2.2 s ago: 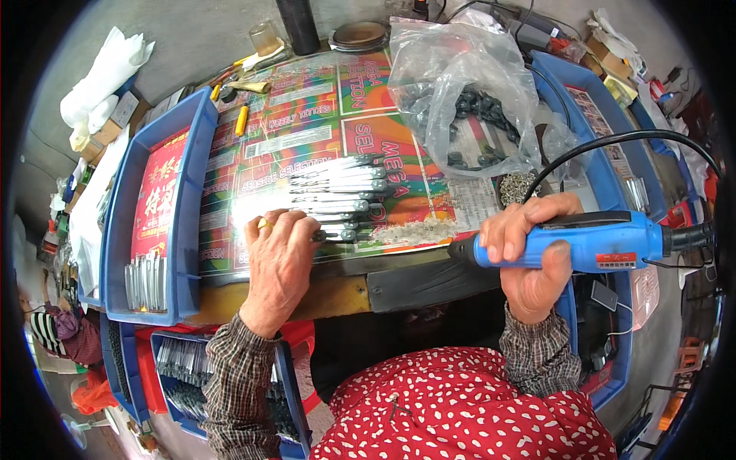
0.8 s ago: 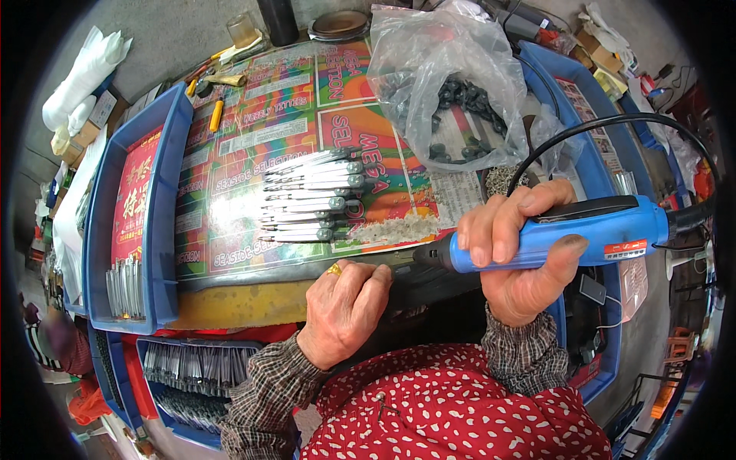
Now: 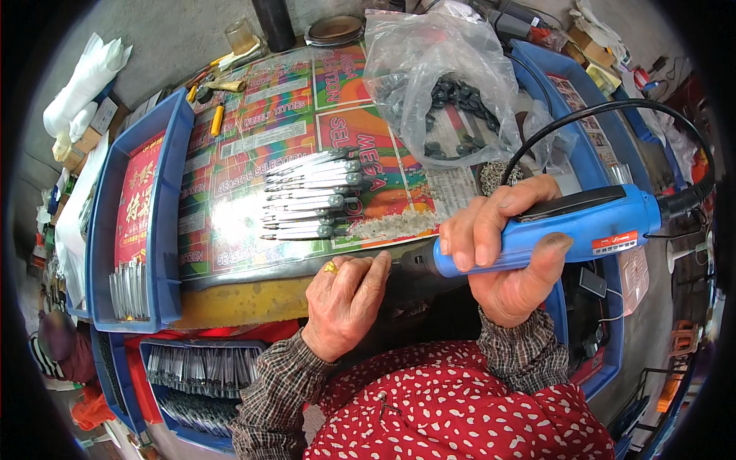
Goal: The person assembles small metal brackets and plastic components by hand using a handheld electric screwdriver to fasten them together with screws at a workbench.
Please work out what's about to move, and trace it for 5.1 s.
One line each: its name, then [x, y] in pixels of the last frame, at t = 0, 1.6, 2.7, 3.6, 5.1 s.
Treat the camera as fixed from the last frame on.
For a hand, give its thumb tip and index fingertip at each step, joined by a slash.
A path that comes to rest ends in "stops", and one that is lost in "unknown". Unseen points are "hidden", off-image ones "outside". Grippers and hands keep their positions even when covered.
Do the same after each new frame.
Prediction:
blue electric screwdriver: [546, 230] [556, 237] [565, 294] [568, 315] [506, 342]
metal compass with dark plastic head: hidden hidden [358, 298] [374, 313] [378, 311]
left hand: [377, 272]/[385, 253] [373, 283]/[387, 261] [363, 301]/[365, 288] [377, 315]/[382, 305] [385, 309]/[391, 311]
right hand: [581, 251]/[512, 201] [582, 250]/[524, 209] [573, 331]/[524, 257] [565, 352]/[522, 270] [457, 389]/[445, 320]

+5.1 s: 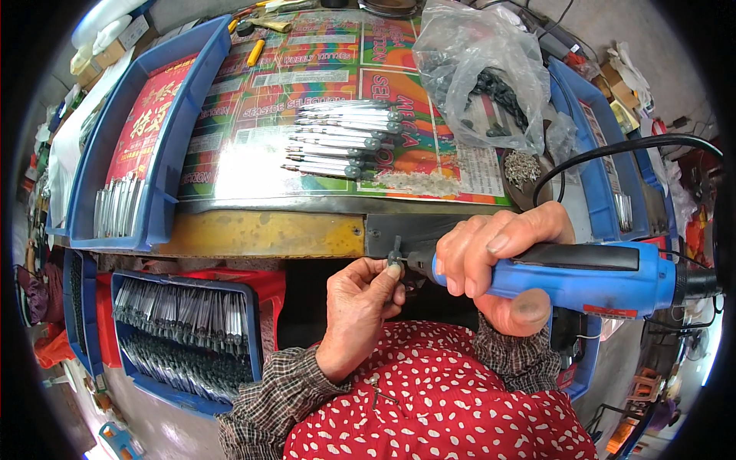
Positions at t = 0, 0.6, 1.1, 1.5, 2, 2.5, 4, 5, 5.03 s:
blue electric screwdriver: [558, 276] [550, 255] [548, 285] [540, 277] [546, 288] [583, 265] [586, 211] [576, 189] [578, 192]
metal compass with dark plastic head: [392, 264] [394, 262] [394, 263] [394, 262] [392, 263] [341, 242] [246, 175] stops
metal compass with dark plastic head: [325, 169] [325, 169] [325, 169] [325, 169] [325, 169] [325, 169] [346, 179] [394, 218] [398, 220]
left hand: [396, 266]/[400, 270] [399, 265]/[403, 271] [399, 265]/[403, 270] [400, 265]/[403, 271] [398, 263]/[401, 270] [343, 248]/[342, 238] [338, 193]/[344, 174] [392, 222]/[398, 203] [397, 226]/[404, 207]
right hand: [498, 334]/[504, 247] [508, 325]/[479, 228] [490, 367]/[475, 251] [485, 364]/[467, 246] [487, 355]/[469, 247] [543, 311]/[521, 229] [556, 211]/[550, 174] [560, 180]/[550, 151] [566, 184]/[553, 153]

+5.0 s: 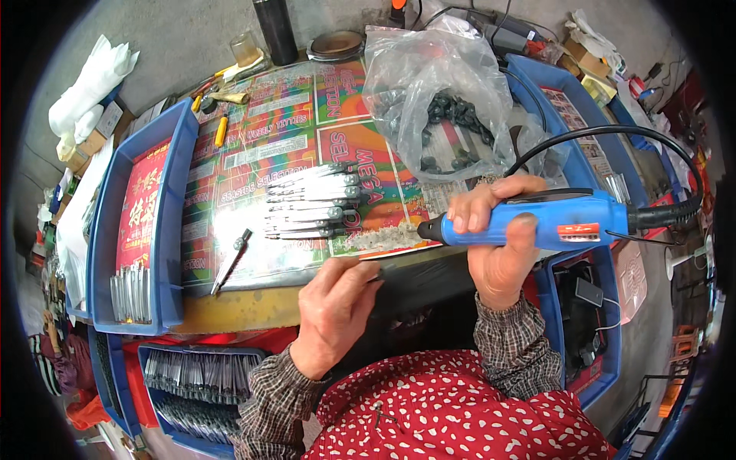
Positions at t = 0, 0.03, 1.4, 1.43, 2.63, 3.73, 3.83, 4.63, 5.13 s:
blue electric screwdriver: [535, 220] [536, 223] [538, 253] [539, 254] [546, 251] hidden hidden hidden [556, 303]
metal compass with dark plastic head: [366, 279] [370, 281] hidden hidden hidden [389, 287] [389, 287] [371, 299] [368, 323]
left hand: [368, 281]/[368, 264] [374, 283]/[375, 266] [379, 282]/[386, 267] [379, 282]/[386, 268] [374, 288]/[385, 273] [382, 287]/[386, 269] [381, 287]/[385, 269] [374, 299]/[373, 283] [372, 324]/[374, 316]
right hand: [512, 219]/[503, 183] [518, 222]/[506, 185] [578, 275]/[509, 224] [578, 275]/[509, 224] [569, 266]/[516, 219] unknown

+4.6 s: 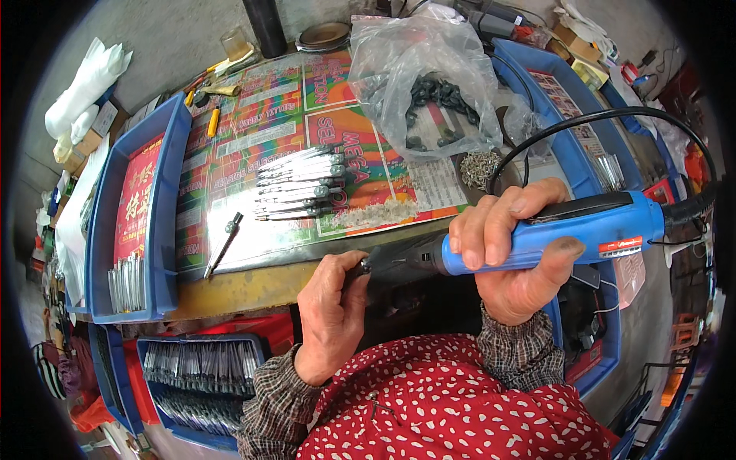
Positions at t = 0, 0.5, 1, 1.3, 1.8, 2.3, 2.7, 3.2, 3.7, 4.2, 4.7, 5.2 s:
blue electric screwdriver: hidden [541, 260] [518, 282] [508, 288] [492, 297] [484, 295] [463, 305] [458, 302] [448, 311] [443, 309] [440, 305] [428, 306]
metal compass with dark plastic head: [357, 271] [354, 298] [353, 305] [355, 307] [363, 296] stops
left hand: [362, 275]/[359, 258] [361, 301]/[363, 293] [363, 304]/[365, 297] [366, 304]/[371, 299] [374, 294]/[379, 298] stops

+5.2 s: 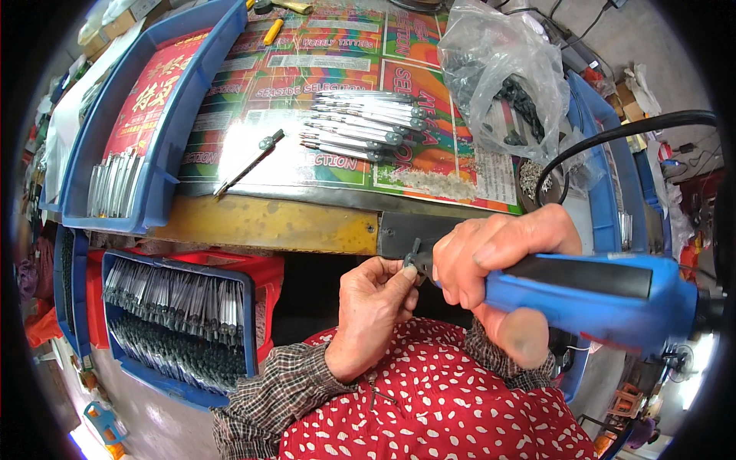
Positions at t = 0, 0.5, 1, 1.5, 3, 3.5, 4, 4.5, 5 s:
blue electric screwdriver: [569, 293] [588, 304] [600, 276] [597, 262] [603, 228] [594, 206] [583, 206] [595, 216] [604, 228]
metal compass with dark plastic head: [409, 263] [409, 276] [273, 179] hidden [252, 161] stops
metal compass with dark plastic head: [346, 151] [346, 151] [346, 151] [346, 151] [357, 143] [359, 167] [385, 199] [402, 212] [416, 224]
left hand: [412, 267]/[414, 273] [412, 275]/[414, 270] [270, 184]/[267, 177] [271, 154]/[282, 136] [353, 149]/[361, 125] [374, 179]/[368, 153] [398, 206]/[401, 183] [412, 232]/[428, 217] [412, 232]/[419, 222]
right hand: [518, 356]/[499, 252] [579, 360]/[540, 261] [583, 316]/[552, 238] [568, 289]/[556, 225] [581, 223]/[577, 191] [581, 187]/[569, 164] [560, 193]/[558, 169] [605, 222]/[566, 181] [633, 253]/[583, 196]

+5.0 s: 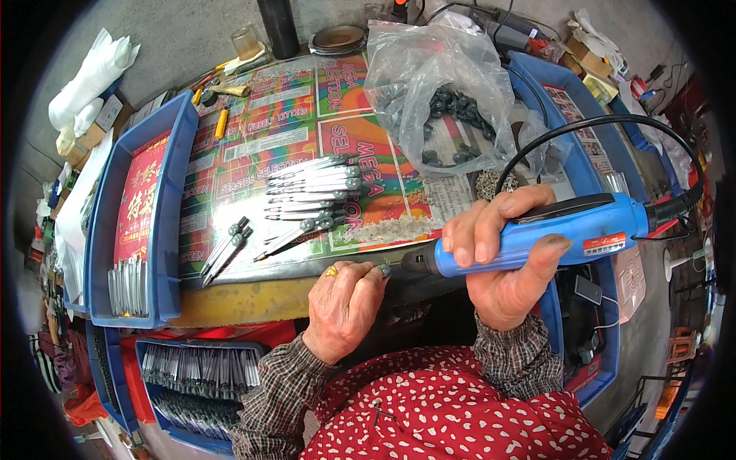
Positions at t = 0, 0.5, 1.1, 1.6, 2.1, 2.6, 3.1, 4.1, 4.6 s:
blue electric screwdriver: [541, 236] [539, 240] [544, 241] [549, 240] [549, 240] [554, 241] [543, 250] [553, 238] [541, 239]
right hand: [583, 252]/[510, 207] [578, 258]/[508, 212] [581, 258]/[514, 212] [570, 253]/[521, 204] [561, 248]/[521, 203] [586, 250]/[527, 212] [527, 268]/[502, 229] [593, 253]/[530, 205] [585, 252]/[513, 210]

